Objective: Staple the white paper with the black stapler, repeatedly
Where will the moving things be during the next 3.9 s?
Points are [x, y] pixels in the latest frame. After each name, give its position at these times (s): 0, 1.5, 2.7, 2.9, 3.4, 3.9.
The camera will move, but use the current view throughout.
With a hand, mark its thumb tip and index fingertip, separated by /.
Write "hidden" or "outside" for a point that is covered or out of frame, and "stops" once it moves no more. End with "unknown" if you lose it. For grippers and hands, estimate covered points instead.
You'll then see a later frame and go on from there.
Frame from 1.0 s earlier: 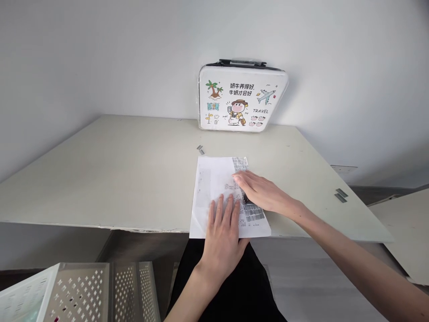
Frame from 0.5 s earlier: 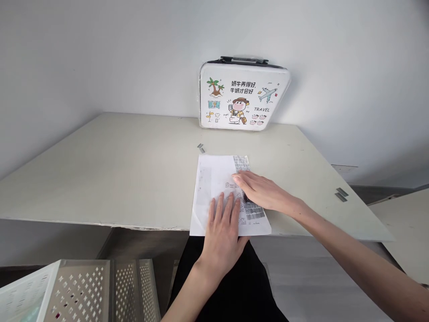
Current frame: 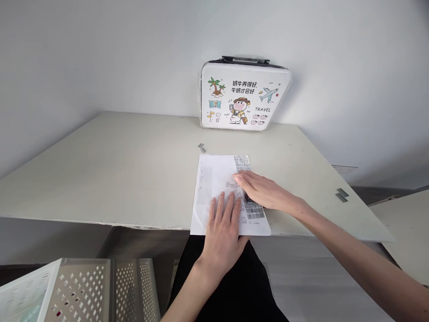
white printed paper: [227, 192] [225, 193] [280, 174] [289, 172] stops
black stapler with orange button: [252, 197] [264, 198] [319, 200] [312, 196] [251, 187] [226, 187]
left hand: [248, 229]/[242, 199] [231, 231]/[235, 202] [279, 205]/[268, 185] [285, 197]/[278, 181] [205, 184]/[208, 176] [200, 182]/[201, 177]
right hand: [239, 178]/[232, 184] [253, 202]/[249, 194] [316, 203]/[318, 195] [308, 199]/[310, 192] [248, 189]/[247, 182] [246, 178]/[234, 180]

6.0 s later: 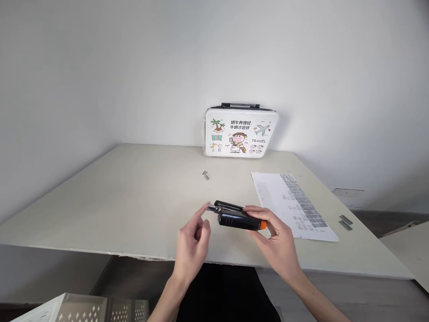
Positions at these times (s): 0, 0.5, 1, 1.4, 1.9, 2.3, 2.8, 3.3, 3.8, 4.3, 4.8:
white printed paper: [290, 204] [290, 204] [290, 204] [290, 204] [290, 204] [290, 204] [290, 204] [290, 204] [290, 204] [277, 207] [210, 239]
black stapler with orange button: [239, 217] [211, 188] [207, 177] stops
short silver staple strip: hidden hidden [195, 231] [224, 232] [327, 206] [329, 207] [333, 209] stops
left hand: [210, 222]/[210, 205] [198, 216]/[202, 215] [190, 213]/[204, 207] [216, 212]/[231, 211] [214, 210]/[215, 213] [216, 212]/[217, 215] [215, 214]/[216, 218] [216, 216]/[217, 214] [213, 199]/[210, 189] [211, 196]/[209, 186] [209, 209]/[208, 196]
right hand: [248, 225]/[247, 217] [213, 193]/[215, 188] [214, 196]/[212, 189] [223, 238]/[219, 227] [325, 208]/[326, 205] [311, 212]/[308, 204] [257, 235]/[262, 245] [257, 234]/[263, 245] [276, 219]/[273, 223] [289, 219]/[283, 209] [230, 252]/[222, 232]

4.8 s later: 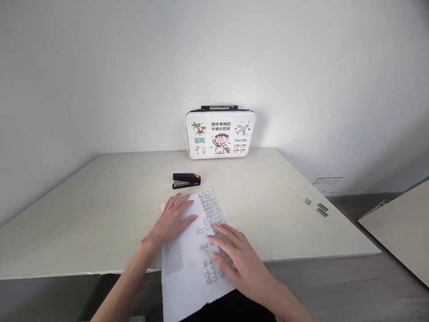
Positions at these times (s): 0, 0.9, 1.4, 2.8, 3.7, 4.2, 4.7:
white printed paper: [196, 246] [177, 232] stops
black stapler with orange button: [186, 181] [186, 181] [186, 181] [186, 181] [188, 179] [214, 178] [255, 215]
left hand: [195, 215]/[194, 202] [166, 211]/[163, 202] [165, 213]/[162, 203] [164, 214]/[162, 203] [185, 177]/[182, 170] [210, 181]/[208, 176] [255, 221]/[253, 212]
right hand: [215, 257]/[207, 238] [254, 217]/[249, 216] [255, 216]/[250, 216] [255, 216]/[249, 216] [254, 216]/[248, 216] [257, 212]/[250, 210] [267, 204]/[256, 206]

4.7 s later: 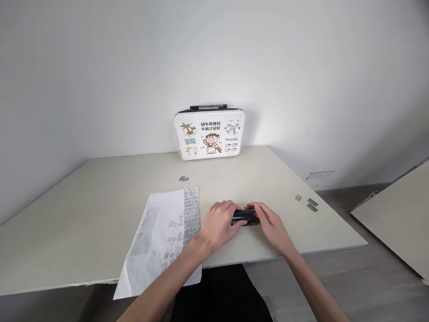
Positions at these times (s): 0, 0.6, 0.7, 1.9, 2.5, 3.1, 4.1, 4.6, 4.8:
silver staple strip: [186, 179] [186, 179] [186, 179] [194, 187] [214, 217] stops
left hand: [245, 223]/[243, 214] [227, 222]/[224, 222] [223, 222]/[221, 222] [192, 184]/[196, 184] [216, 218]/[218, 218] [218, 220]/[220, 220] [217, 221]/[219, 221] [215, 215]/[217, 216] [216, 217]/[221, 217]
right hand: [256, 205]/[247, 206] [248, 211]/[244, 209] [242, 219]/[242, 209] stops

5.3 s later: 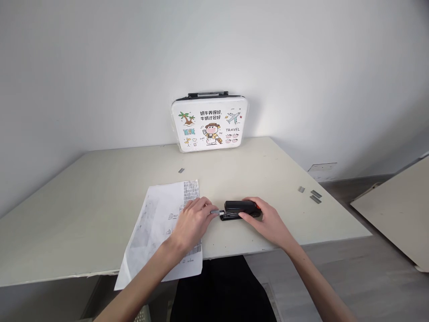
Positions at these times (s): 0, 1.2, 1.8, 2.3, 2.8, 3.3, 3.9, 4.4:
white printed paper: [166, 230] [166, 230] [166, 230] [169, 231] [183, 229] [193, 225] [202, 225] [203, 225]
black stapler with orange button: [241, 209] [241, 211] [241, 211] [240, 213] [240, 215] [243, 217] [245, 223] [239, 223]
left hand: [216, 211]/[218, 212] [228, 216]/[224, 215] [201, 224]/[200, 210] [184, 266]/[180, 233] [206, 267]/[200, 233] [209, 258]/[213, 227] [223, 258]/[222, 226] [228, 258]/[225, 224]
right hand: [242, 212]/[242, 203] [244, 212]/[243, 206] [244, 212]/[242, 206] [244, 214]/[242, 208] [242, 217]/[240, 211] [244, 219]/[243, 215] [246, 226]/[245, 219] [231, 204]/[226, 205]

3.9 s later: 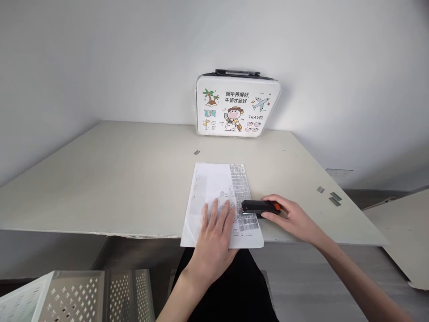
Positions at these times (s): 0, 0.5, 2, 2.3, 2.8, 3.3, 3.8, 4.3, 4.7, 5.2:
white printed paper: [221, 203] [223, 203] [222, 204] [223, 204] [221, 204] [219, 204] [250, 192] [280, 178] [284, 180] [284, 180]
black stapler with orange button: [261, 208] [258, 207] [251, 209] [263, 209] [253, 207] [279, 209] [314, 207] [299, 193] [244, 187] [221, 196]
left hand: [234, 237]/[239, 207] [240, 238]/[243, 206] [240, 239]/[239, 210] [240, 240]/[239, 210] [226, 241]/[233, 212] [219, 240]/[230, 211] [275, 232]/[262, 199] [306, 207]/[309, 191] [264, 248]/[272, 242] [192, 193]/[195, 205]
right hand: [262, 211]/[260, 205] [253, 187]/[244, 189] [239, 187]/[235, 195] [236, 190]/[233, 186] [244, 190]/[234, 187] [274, 211]/[279, 208] [307, 208]/[312, 203] [292, 193]/[297, 188] [241, 189]/[242, 184] [223, 191]/[219, 189]

